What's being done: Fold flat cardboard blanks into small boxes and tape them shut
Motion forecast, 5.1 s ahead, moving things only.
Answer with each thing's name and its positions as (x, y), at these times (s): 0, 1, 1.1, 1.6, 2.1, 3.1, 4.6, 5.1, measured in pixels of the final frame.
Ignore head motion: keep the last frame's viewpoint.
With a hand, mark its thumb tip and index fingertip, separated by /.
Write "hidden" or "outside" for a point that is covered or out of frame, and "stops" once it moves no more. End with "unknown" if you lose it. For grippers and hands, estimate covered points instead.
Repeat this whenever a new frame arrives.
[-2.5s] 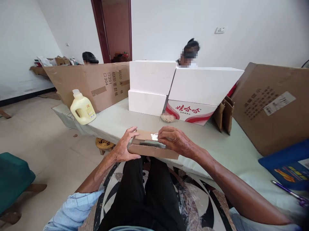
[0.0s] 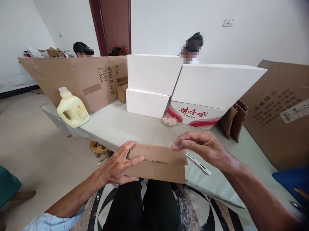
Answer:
small brown cardboard box: (155, 164) (165, 136) (165, 136) (164, 155) (153, 171) (146, 173) (160, 171) (162, 164)
strip of clear tape: (172, 145) (165, 120) (165, 120) hidden hidden hidden hidden hidden
left hand: (137, 176)/(145, 157) (140, 180)/(150, 160) (141, 178)/(151, 158) (139, 171)/(146, 148) (132, 169)/(131, 144) (128, 179)/(137, 154) (134, 163)/(122, 137) (137, 147)/(118, 125)
right hand: (180, 142)/(176, 147) (167, 122)/(166, 122) (165, 126)/(166, 122) (180, 130)/(179, 126) (179, 163)/(174, 154) (171, 163)/(171, 160) (178, 163)/(193, 160) (180, 168)/(177, 161)

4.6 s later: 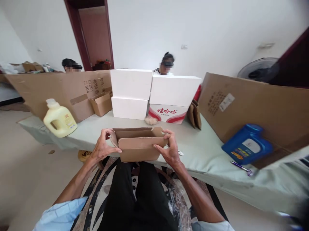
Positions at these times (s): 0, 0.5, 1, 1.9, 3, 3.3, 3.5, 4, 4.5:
small brown cardboard box: (140, 145) (144, 144) (141, 145) (242, 125) (199, 115) (201, 112) (198, 112) stops
left hand: (124, 149)/(112, 133) (125, 140)/(108, 124) (123, 136)/(113, 132) (129, 143)/(127, 142) (132, 146)/(131, 147) (131, 146)/(131, 148) (131, 145)/(131, 148) (130, 147)/(131, 148) (126, 146)/(128, 145)
right hand: (154, 143)/(164, 140) (157, 147)/(156, 145) (159, 157)/(163, 161) (223, 160)/(221, 169) (202, 126)/(203, 128) (203, 130)/(203, 130) (196, 134)/(195, 134) (169, 150)/(168, 151) (165, 151)/(164, 151)

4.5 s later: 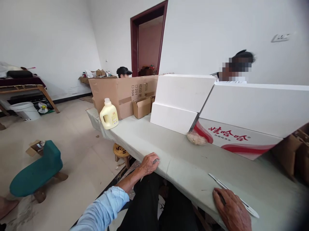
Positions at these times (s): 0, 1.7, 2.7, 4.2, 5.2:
small brown cardboard box: (142, 108) (148, 134) (179, 182) (179, 166) (180, 169)
white utility knife: (234, 194) (234, 194) (234, 194) (241, 175) (202, 179)
left hand: (157, 161)/(159, 160) (134, 142)/(133, 145) (147, 202)/(165, 167) (157, 175)/(154, 144) (159, 178)/(161, 149)
right hand: (214, 193)/(211, 192) (206, 189)/(207, 182) (209, 191)/(202, 192) (244, 181)/(235, 185) (209, 182)/(207, 180)

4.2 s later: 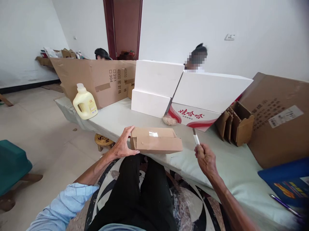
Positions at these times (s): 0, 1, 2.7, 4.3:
white utility knife: (196, 139) (170, 144) hidden hidden
left hand: (138, 151)/(135, 125) (140, 152)/(141, 128) (139, 157)/(141, 128) (149, 143)/(148, 128)
right hand: (198, 143)/(193, 147) (175, 146)/(174, 145) unknown

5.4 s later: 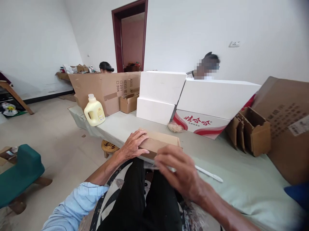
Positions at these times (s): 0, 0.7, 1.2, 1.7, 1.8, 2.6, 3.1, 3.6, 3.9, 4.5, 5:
small brown cardboard box: (159, 144) (157, 151) (162, 156) (163, 155) (163, 155) (163, 156) (162, 152) (159, 155) (161, 155) (163, 154) (165, 154)
strip of clear tape: (151, 166) (179, 126) (175, 127) (175, 127) (175, 127) (172, 127) hidden hidden hidden hidden hidden
left hand: (147, 151)/(150, 139) (144, 153)/(146, 142) (144, 158)/(148, 147) (144, 158)/(148, 148) (144, 159)/(148, 148) (147, 156)/(149, 145) (148, 154)/(145, 146) (144, 157)/(144, 156) (144, 162)/(147, 159) (146, 160)/(153, 152) (138, 158)/(143, 146)
right hand: (159, 160)/(155, 163) (183, 124)/(184, 128) (178, 127)/(178, 127) (178, 126)/(177, 126) (178, 126)/(177, 128) (172, 130)/(174, 127) (177, 141)/(174, 135) (176, 146)/(173, 149) (178, 141)/(182, 151) (169, 153)/(174, 141) (187, 152)/(179, 143)

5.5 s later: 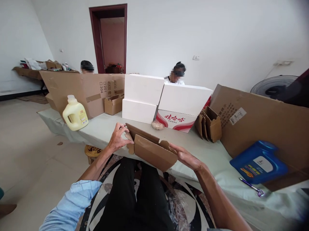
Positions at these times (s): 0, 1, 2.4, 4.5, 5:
small brown cardboard box: (152, 149) (151, 154) (288, 176) (216, 127) hidden
right hand: (176, 151)/(163, 144) (170, 171)/(170, 174) (276, 209)/(272, 224) (210, 137)/(210, 140) unknown

